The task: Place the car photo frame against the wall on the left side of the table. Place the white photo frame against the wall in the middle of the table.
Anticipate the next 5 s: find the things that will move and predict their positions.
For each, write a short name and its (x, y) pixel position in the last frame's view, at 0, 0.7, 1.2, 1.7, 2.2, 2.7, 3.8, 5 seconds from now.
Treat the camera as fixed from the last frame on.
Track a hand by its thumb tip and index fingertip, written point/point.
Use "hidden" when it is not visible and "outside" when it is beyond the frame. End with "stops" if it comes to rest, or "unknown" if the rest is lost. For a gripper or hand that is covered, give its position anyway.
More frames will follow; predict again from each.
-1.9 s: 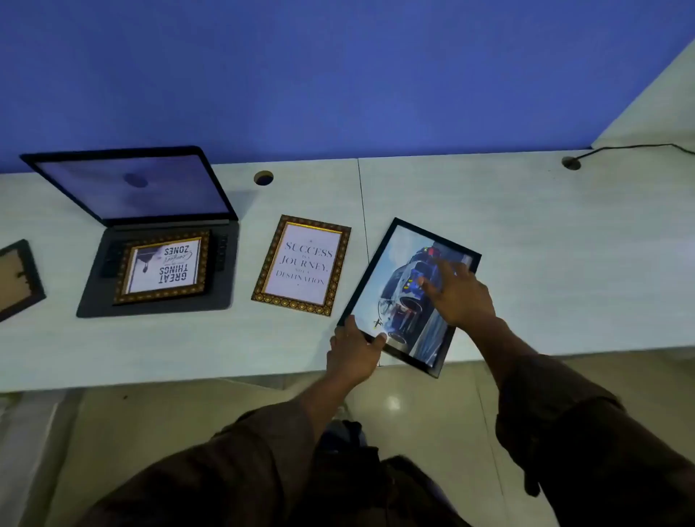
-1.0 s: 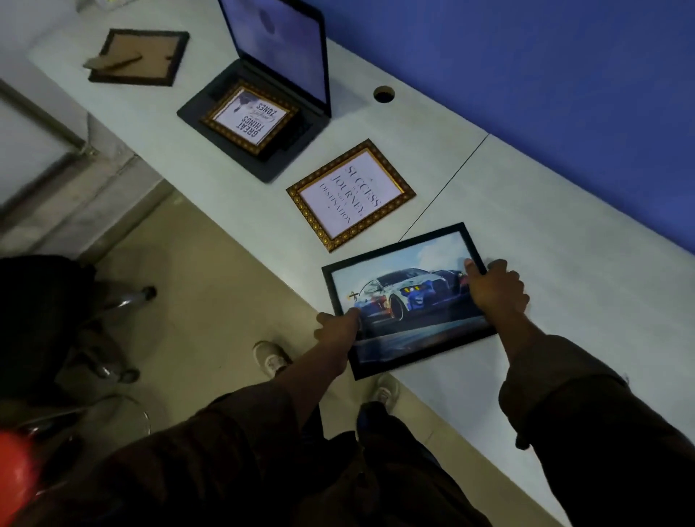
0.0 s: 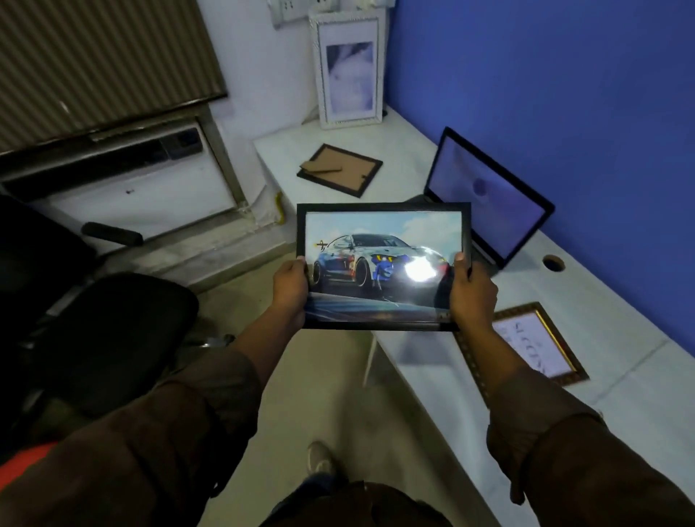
black-framed car photo: (383, 266) (342, 116) (389, 51) (442, 92) (452, 116) stops
white patterned "Small Steps" frame: (350, 71) (350, 71) (350, 71) (350, 71) (350, 71) (350, 71) (350, 71) (355, 91)
left hand: (302, 261)/(317, 272) (277, 116)/(282, 114) (334, 43)/(341, 35) (399, 84)/(407, 80) (416, 102)/(422, 101) (421, 105)/(428, 98) (373, 93)/(361, 96) (323, 69)/(322, 79)
right hand: (463, 252)/(459, 266) (395, 104)/(403, 131) (431, 50)/(448, 70) (473, 88)/(483, 118) (464, 120)/(487, 137) (471, 121)/(490, 138) (434, 84)/(458, 91) (372, 57)/(382, 54)

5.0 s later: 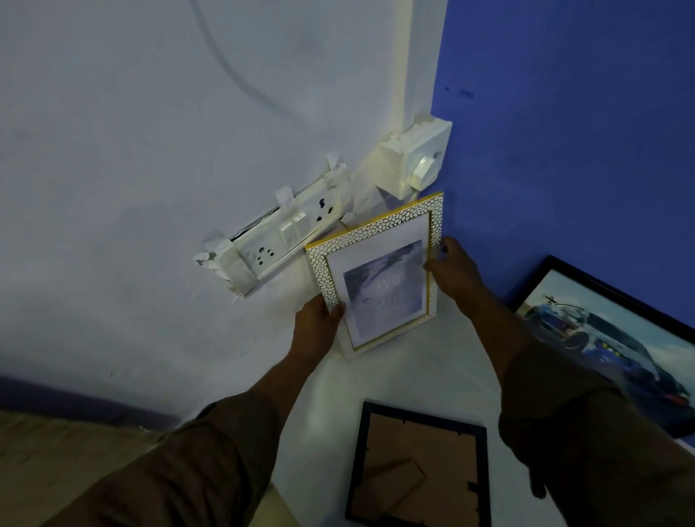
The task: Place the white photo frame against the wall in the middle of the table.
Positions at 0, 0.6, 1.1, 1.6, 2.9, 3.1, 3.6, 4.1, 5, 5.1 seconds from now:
white patterned "Small Steps" frame: (380, 277) (427, 293) (529, 411) (671, 499) hidden hidden outside outside outside outside
left hand: (341, 303)/(338, 309) (375, 294)/(364, 299) (592, 403)/(572, 371) outside unknown
right hand: (424, 263)/(434, 245) (510, 288)/(512, 267) outside outside unknown

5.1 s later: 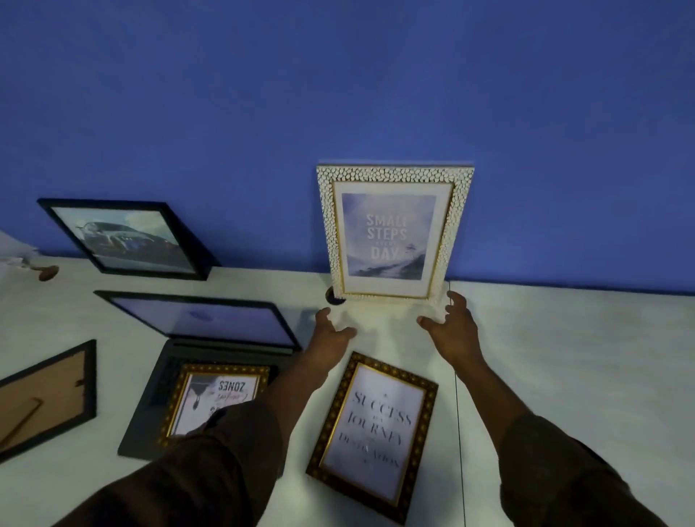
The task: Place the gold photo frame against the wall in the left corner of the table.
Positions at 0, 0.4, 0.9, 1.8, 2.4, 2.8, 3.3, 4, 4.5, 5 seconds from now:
gold "Success is a Journey" frame: (374, 435) (377, 429) (363, 457) (62, 488) outside outside outside outside stops
left hand: (354, 329)/(331, 311) (342, 427)/(319, 409) (313, 469)/(317, 458) outside outside outside outside outside outside outside
right hand: (415, 318)/(446, 293) (412, 434)/(438, 428) (399, 483)/(400, 484) (88, 490)/(91, 481) outside outside outside outside outside (45, 333)/(68, 307)

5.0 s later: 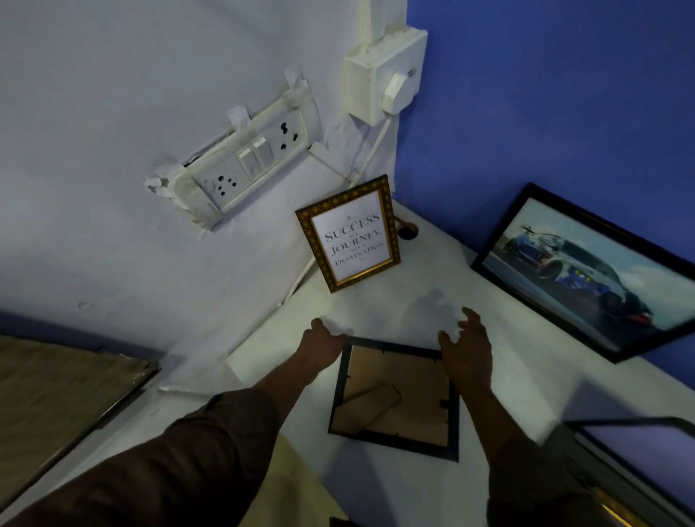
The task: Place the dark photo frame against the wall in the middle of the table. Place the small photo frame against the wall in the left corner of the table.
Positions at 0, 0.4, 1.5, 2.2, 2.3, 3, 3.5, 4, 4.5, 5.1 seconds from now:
dark "Stay Focused" frame: (395, 397) (395, 397) (418, 508) outside outside outside outside outside outside outside
left hand: (351, 334)/(319, 323) (368, 374)/(347, 377) outside outside outside outside outside outside outside outside
right hand: (439, 333)/(462, 311) (438, 399)/(461, 388) (518, 517)/(501, 510) outside outside unknown

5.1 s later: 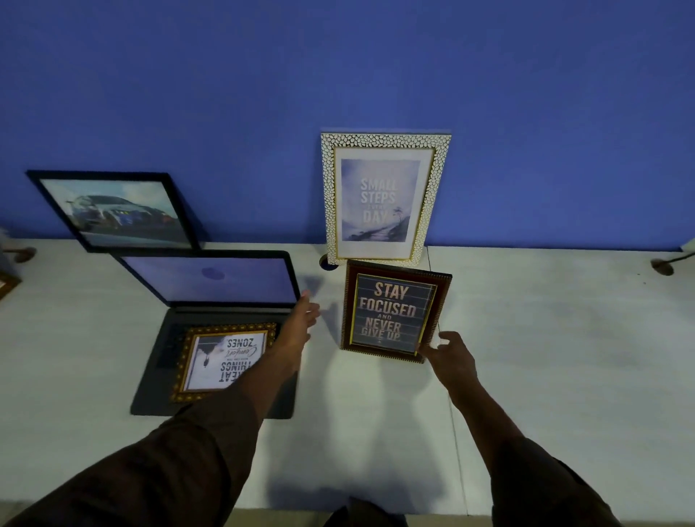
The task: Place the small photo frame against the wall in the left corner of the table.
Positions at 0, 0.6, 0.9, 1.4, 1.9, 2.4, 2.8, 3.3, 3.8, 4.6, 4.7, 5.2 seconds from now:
small gold "Great Things" frame: (224, 361) (224, 361) (222, 366) (238, 361) (213, 352) (83, 381) outside outside outside (51, 325) (56, 323) (68, 328)
left hand: (308, 292)/(320, 305) (156, 378)/(180, 381) (136, 385)/(147, 391) (178, 372)/(183, 370) (153, 363)/(151, 363) outside outside outside outside outside outside outside
right hand: (415, 342)/(438, 333) (274, 399)/(305, 385) (242, 389)/(260, 377) (252, 379)/(265, 371) (223, 358)/(223, 352) outside outside outside outside outside outside/(21, 297) (28, 325)/(38, 296)

